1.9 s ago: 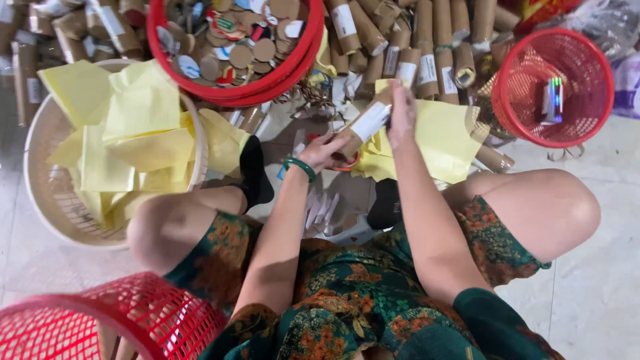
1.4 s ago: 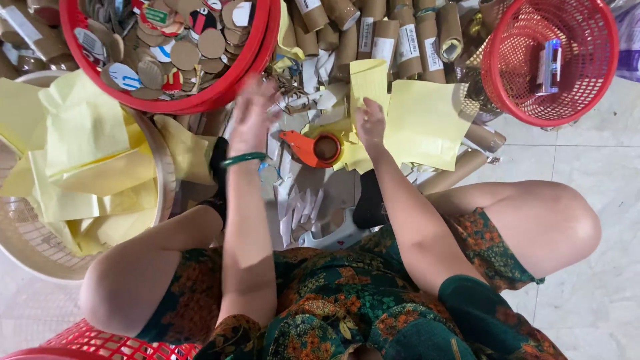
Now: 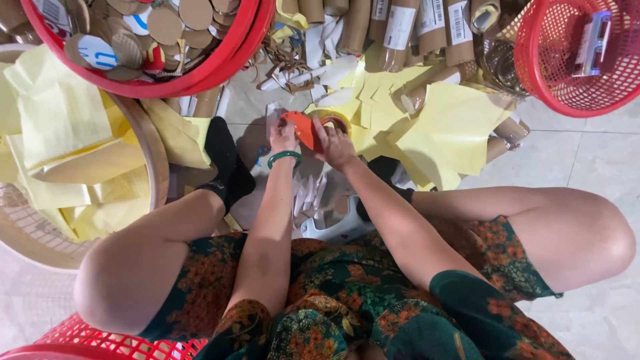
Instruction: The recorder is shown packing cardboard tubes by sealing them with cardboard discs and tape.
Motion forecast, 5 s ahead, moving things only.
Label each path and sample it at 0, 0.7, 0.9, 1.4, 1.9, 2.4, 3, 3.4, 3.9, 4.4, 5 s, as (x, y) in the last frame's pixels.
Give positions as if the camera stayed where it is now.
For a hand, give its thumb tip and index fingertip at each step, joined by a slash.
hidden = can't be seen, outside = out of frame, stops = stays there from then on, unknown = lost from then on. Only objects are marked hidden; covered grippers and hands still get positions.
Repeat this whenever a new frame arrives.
orange tape dispenser: (309, 130) (412, 86) (429, 90) (437, 95) (415, 121) (400, 114) (394, 115) (391, 117) (398, 116) (402, 108) (442, 101)
red basket of cardboard discs: (145, 32) (145, 32) (145, 32) (145, 32) (145, 32) (145, 32) (145, 32) (145, 32) (181, 48) (190, 29) (190, 29)
labelled cardboard tube: (432, 88) (379, 68) (378, 75) (376, 94) (352, 97) (320, 94) (339, 94) stops
plain brown cardboard disc: hidden hidden hidden hidden hidden hidden hidden hidden hidden (241, 66) (341, 67)
left hand: (289, 117)/(282, 113) (356, 86)/(360, 86) (400, 99)/(394, 91) (364, 126)/(356, 103) (351, 106)/(338, 84) (325, 102)/(308, 83) (334, 116)/(316, 77) (288, 73)/(264, 46) (299, 87)/(273, 70) (255, 82)/(239, 57) (346, 88)/(330, 58)
right hand: (314, 155)/(318, 113) (406, 107)/(430, 92) (427, 112)/(447, 98) (439, 110)/(450, 96) (425, 130)/(426, 117) (408, 127)/(411, 113) (402, 126)/(406, 112) (399, 127)/(403, 112) (408, 123)/(409, 111) (413, 115)/(415, 103) (451, 106)/(451, 98)

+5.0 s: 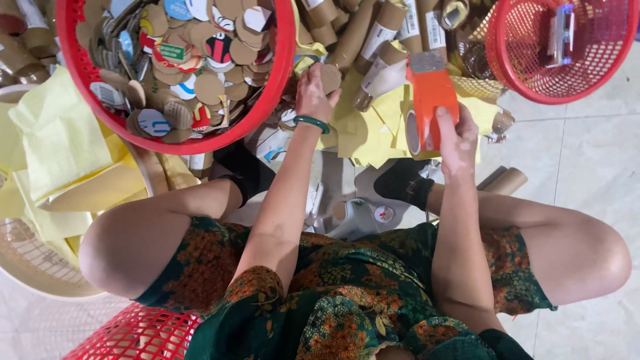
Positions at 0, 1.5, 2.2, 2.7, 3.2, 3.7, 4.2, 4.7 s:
orange tape dispenser: (433, 103) (433, 113) (412, 125) (410, 134) (385, 132) (397, 126) (378, 118) (372, 114)
plain brown cardboard disc: (328, 78) (355, 79) stops
left hand: (338, 93)/(320, 64) (352, 110)/(348, 59) (322, 73)/(321, 68) (337, 104)/(338, 105) (338, 94)/(338, 98) (309, 72)/(302, 80) (328, 76)/(322, 80) (355, 91)/(347, 63)
right hand: (441, 109)/(442, 100) (450, 123)/(447, 107) (435, 141)/(428, 122) (431, 148)/(425, 125) (403, 149)/(403, 122) (404, 143)/(411, 119) (381, 133)/(393, 114) (370, 133)/(387, 111)

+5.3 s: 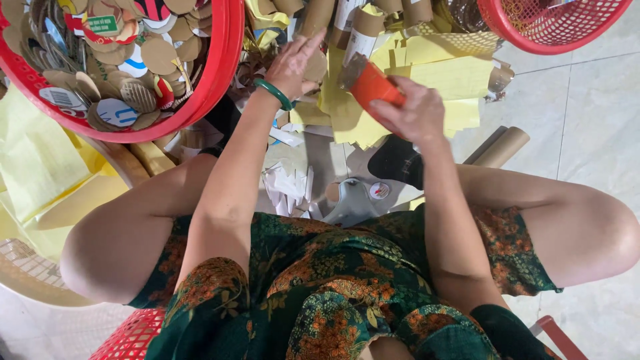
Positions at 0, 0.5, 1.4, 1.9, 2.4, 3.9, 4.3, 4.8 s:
orange tape dispenser: (372, 88) (357, 75) (389, 90) (363, 92) (375, 91) (416, 70) (385, 73) (370, 76)
labelled cardboard tube: (313, 77) (313, 77) (313, 77) (313, 77) (311, 50) hidden hidden hidden
labelled cardboard tube: (362, 36) (362, 36) (362, 36) (362, 36) (362, 36) (359, 34) (297, 70) (297, 75)
plain brown cardboard disc: (315, 66) (315, 66) (315, 66) (315, 66) (314, 40) hidden hidden hidden
left hand: (316, 86)/(325, 30) (308, 34)/(318, 37) (297, 32)/(300, 35) (304, 52)/(290, 40) (329, 44)/(316, 23) (363, 57)/(338, 26) (307, 78)/(278, 54) (295, 63)/(268, 37)
right hand: (372, 104)/(389, 78) (377, 97)/(376, 66) (408, 107)/(406, 76) (365, 108)/(376, 84) (356, 116)/(373, 82) (418, 86)/(438, 65) (389, 88)/(405, 64) (375, 94)/(388, 70)

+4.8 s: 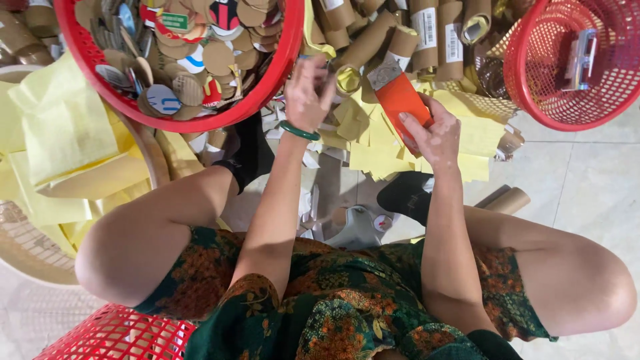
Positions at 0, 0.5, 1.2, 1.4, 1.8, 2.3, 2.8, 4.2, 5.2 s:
orange tape dispenser: (400, 99) (403, 96) (408, 101) (404, 99) (399, 99) (403, 117) (391, 119) (382, 111) (374, 100)
white disc with blue print: hidden (246, 13) (340, 76) stops
left hand: (329, 79)/(310, 52) (240, 21)/(235, 18) (330, 71)/(329, 65) (329, 73)/(328, 65) (335, 62)/(332, 57) (320, 55)/(320, 54) (315, 57)/(316, 54) (340, 85)/(339, 59) (338, 57)/(342, 58)
right hand: (404, 115)/(416, 96) (407, 113)/(421, 94) (410, 113)/(423, 95) (408, 115)/(421, 96) (408, 121)/(415, 94) (412, 136)/(416, 111) (398, 133)/(403, 112) (358, 135)/(372, 104) (388, 121)/(392, 90)

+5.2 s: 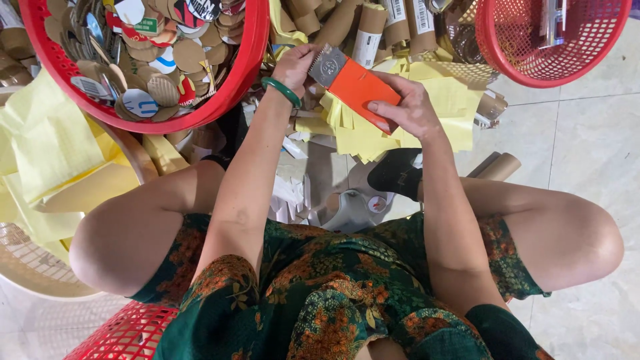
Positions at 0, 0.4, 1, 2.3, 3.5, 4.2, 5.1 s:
orange tape dispenser: (355, 87) (365, 104) (346, 112) (403, 76) (369, 81) (368, 84) (377, 85)
labelled cardboard tube: (367, 38) (367, 38) (367, 38) (369, 36) (313, 76) (305, 88) (305, 88)
brown disc with green printed back: hidden hidden hidden hidden hidden (223, 64) (316, 72)
left hand: (317, 47)/(322, 48) (299, 52)/(295, 52) (334, 70)/(328, 65) (367, 41)/(365, 9) (324, 89)/(317, 52) (214, 69)/(203, 48) (302, 71)/(300, 70)
right hand: (371, 107)/(372, 76) (371, 117)/(380, 93) (345, 129)/(358, 104) (403, 88)/(421, 72) (370, 93)/(384, 73) (373, 97)/(386, 76) (380, 98)/(394, 77)

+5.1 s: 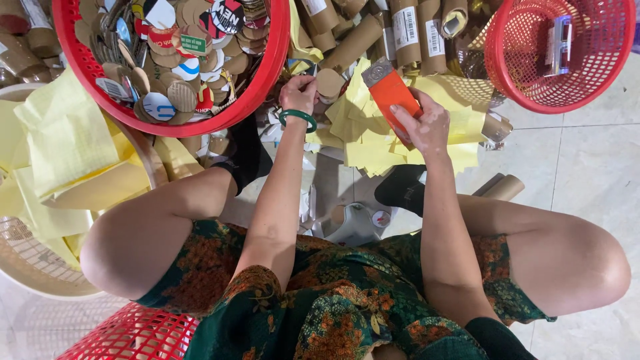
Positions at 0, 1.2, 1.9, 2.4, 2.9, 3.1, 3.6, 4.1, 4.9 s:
orange tape dispenser: (391, 96) (384, 122) (363, 119) (363, 120) (379, 125) (390, 118) (394, 112) (386, 111) (396, 114)
brown disc with green printed back: (329, 82) (324, 87) (324, 87) (346, 106) (337, 112) (336, 108) (328, 89) (316, 89) (329, 75)
left hand: (316, 80)/(315, 78) (304, 64)/(302, 66) (309, 75)/(303, 78) (309, 72)/(321, 66) (338, 90)/(334, 67) (323, 81)/(321, 66) (284, 72)/(312, 69) (284, 78)/(311, 77) (311, 72)/(311, 69)
right hand: (394, 108)/(407, 90) (397, 135)/(397, 112) (367, 129)/(374, 110) (368, 134)/(376, 115) (391, 137)/(395, 117) (404, 132)/(405, 109) (410, 126)/(411, 101) (402, 123)/(404, 100) (410, 127)/(412, 103)

